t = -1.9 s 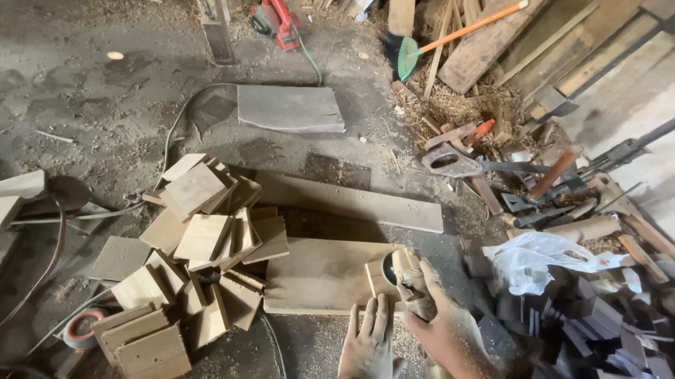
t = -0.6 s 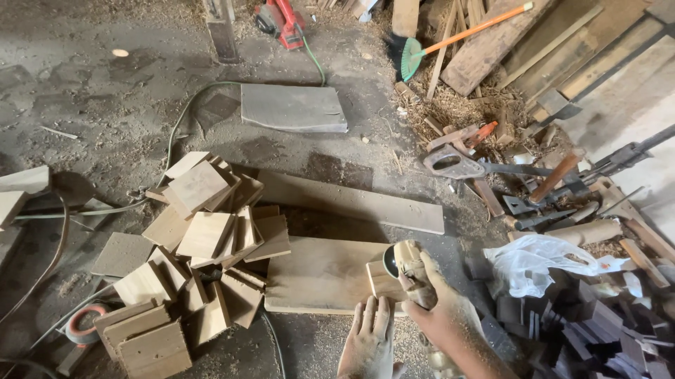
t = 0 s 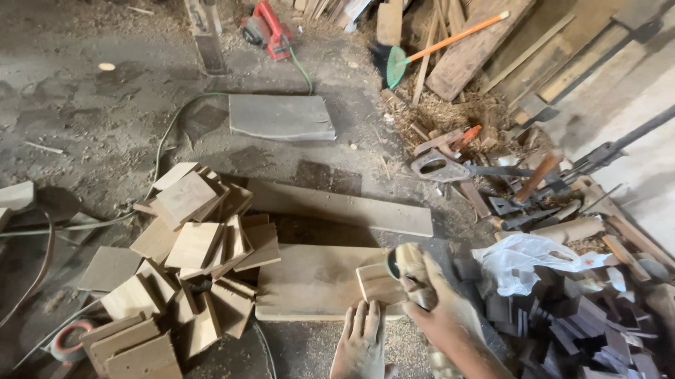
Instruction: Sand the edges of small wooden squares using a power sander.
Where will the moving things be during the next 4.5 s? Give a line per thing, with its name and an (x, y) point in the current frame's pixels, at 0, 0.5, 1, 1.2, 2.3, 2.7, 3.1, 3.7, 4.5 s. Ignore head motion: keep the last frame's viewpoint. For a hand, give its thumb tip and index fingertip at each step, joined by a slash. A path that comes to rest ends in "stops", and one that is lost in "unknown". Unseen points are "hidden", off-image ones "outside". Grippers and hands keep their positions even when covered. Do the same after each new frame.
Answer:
angle grinder with sanding disc: (415, 278) (478, 299) (431, 280) (427, 286) (423, 284) (395, 286) (380, 292) (415, 278) (414, 275)
small wooden square: (194, 245) (194, 245) (194, 245) (194, 245) (356, 279) (357, 287) (350, 290) (364, 283) (365, 284)
left hand: (397, 361)/(379, 304) (382, 308)/(369, 281) unknown
right hand: (411, 303)/(435, 249) (461, 331)/(489, 277) (424, 327)/(452, 265) (421, 333)/(446, 268) (415, 322)/(441, 265) (394, 332)/(407, 264) (388, 340)/(385, 275) (418, 319)/(427, 248) (413, 315)/(428, 244)

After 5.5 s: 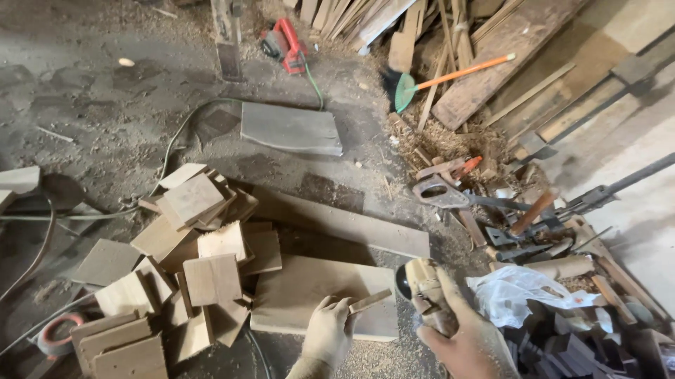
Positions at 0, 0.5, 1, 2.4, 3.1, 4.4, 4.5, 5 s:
angle grinder with sanding disc: (428, 296) (453, 306) (424, 310) (447, 309) (402, 312) (391, 317) (389, 320) (426, 300)
small wooden square: (369, 301) (366, 300) (366, 307) (367, 304) (357, 308) (354, 314) (353, 315) (369, 309)
left hand: (357, 311)/(356, 308) (358, 315)/(358, 303) (362, 318)/(361, 305) (359, 317)/(357, 306) (360, 317)/(361, 305) (356, 318)/(360, 314) (353, 321)/(360, 315) (360, 318)/(370, 303)
right hand: (428, 334)/(444, 269) (444, 346)/(473, 290) (417, 357)/(438, 286) (440, 346)/(465, 288) (403, 355)/(414, 289) (395, 360)/(405, 291) (395, 365)/(397, 296) (426, 341)/(442, 273)

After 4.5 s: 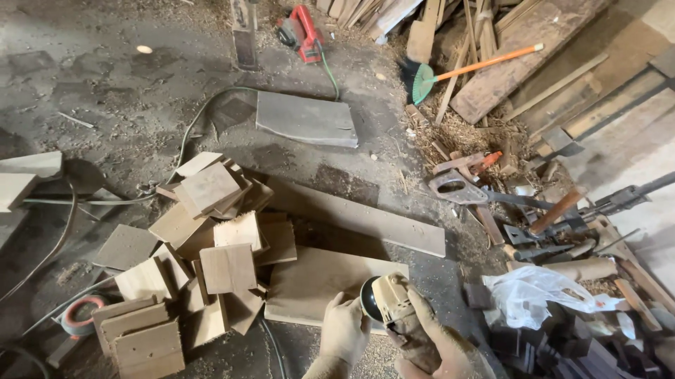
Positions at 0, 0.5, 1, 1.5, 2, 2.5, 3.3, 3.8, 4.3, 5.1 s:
angle grinder with sanding disc: (401, 317) (439, 299) (401, 313) (435, 300) (468, 319) (441, 311) (416, 304) (466, 312) (457, 316) (399, 290)
small wooden square: (363, 311) (380, 305) (362, 307) (377, 303) (378, 298) (379, 300) (371, 302) (382, 301) (372, 296) (364, 295)
left hand: (363, 317)/(370, 310) (370, 314)/(381, 299) (364, 313)/(368, 308) (368, 314)/(370, 305) (375, 313)/(369, 299) (374, 312)/(373, 299) (366, 308)/(369, 301) (374, 313)/(370, 306) (372, 312)/(346, 279) (358, 321)/(356, 303)
right hand: (406, 363)/(410, 293) (438, 340)/(457, 272) (405, 361)/(413, 289) (431, 340)/(453, 271) (460, 360)/(488, 300) (436, 356)/(460, 286) (417, 349)/(429, 278) (456, 346)/(487, 292) (447, 351)/(477, 299) (394, 327)/(417, 275)

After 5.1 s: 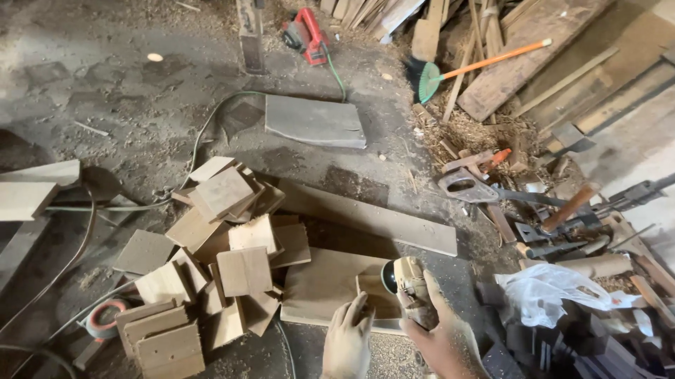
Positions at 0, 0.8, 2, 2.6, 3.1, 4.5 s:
angle grinder with sanding disc: (412, 291) (374, 286) (383, 302) (395, 287) (387, 282) (448, 304)
left hand: (372, 321)/(369, 304) (369, 324)/(367, 313) (366, 339)/(368, 315) (364, 342)/(368, 316) (363, 339)/(366, 315) (372, 315)/(369, 278)
right hand: (408, 327)/(430, 275) (379, 321)/(387, 262) (385, 339)/(398, 278) (393, 324)/(408, 267) (387, 317)/(399, 259) (439, 336)/(462, 289)

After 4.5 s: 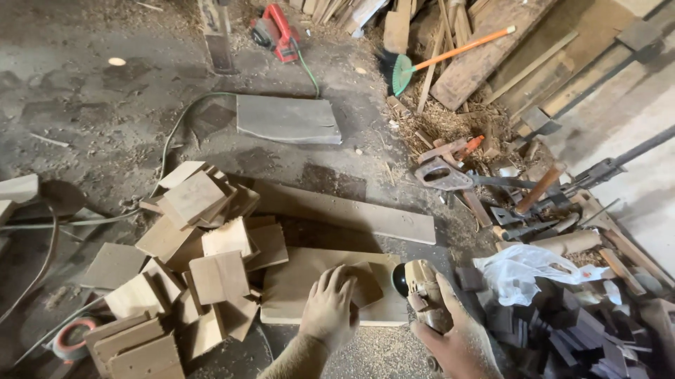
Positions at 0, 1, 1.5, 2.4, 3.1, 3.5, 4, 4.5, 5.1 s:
angle grinder with sanding disc: (425, 294) (418, 290) (397, 284) (387, 282) (377, 281) (401, 278) (456, 297) (467, 308) (440, 299)
small wooden square: (362, 285) (374, 285) (370, 286) (367, 287) (363, 286) (373, 284) (377, 286) (392, 282) (374, 291)
left hand: (354, 311)/(349, 275) (400, 353)/(378, 308) (391, 358)/(374, 308) (386, 356)/(374, 310) (383, 358)/(373, 312) (388, 361)/(374, 307) (382, 311)/(349, 285) (385, 293)/(381, 272) (391, 318)/(359, 285)
right hand: (418, 327)/(438, 278) (412, 325)/(429, 277) (393, 317)/(412, 264) (383, 315)/(404, 259) (377, 317)/(389, 261) (397, 309)/(415, 256) (444, 333)/(471, 281) (454, 344)/(481, 297) (429, 333)/(449, 281)

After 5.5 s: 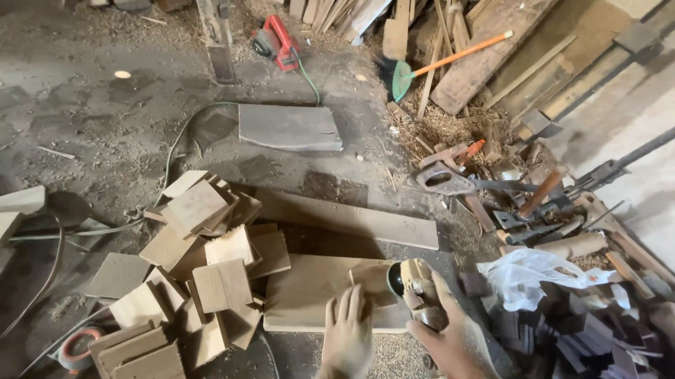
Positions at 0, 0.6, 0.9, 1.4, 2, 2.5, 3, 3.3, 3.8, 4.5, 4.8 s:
angle grinder with sanding disc: (420, 293) (390, 278) (366, 277) (387, 280) (393, 285) (386, 272) (441, 283) (450, 302) (439, 299) (405, 281) (384, 278)
left hand: (370, 318)/(366, 301) (381, 354)/(366, 305) (380, 356)/(364, 312) (379, 357)/(365, 307) (381, 359)/(364, 304) (382, 359)/(365, 304) (367, 314)/(353, 283) (392, 315)/(347, 265) (391, 315)/(346, 277) (400, 361)/(375, 310) (398, 355)/(373, 310)
right hand: (412, 327)/(435, 275) (388, 310)/(405, 257) (371, 310)/(377, 254) (384, 313)/(405, 257) (390, 322)/(405, 266) (384, 303)/(398, 248) (431, 315)/(458, 266) (439, 334)/(463, 285) (429, 333)/(454, 284) (402, 314)/(420, 262) (383, 310)/(398, 257)

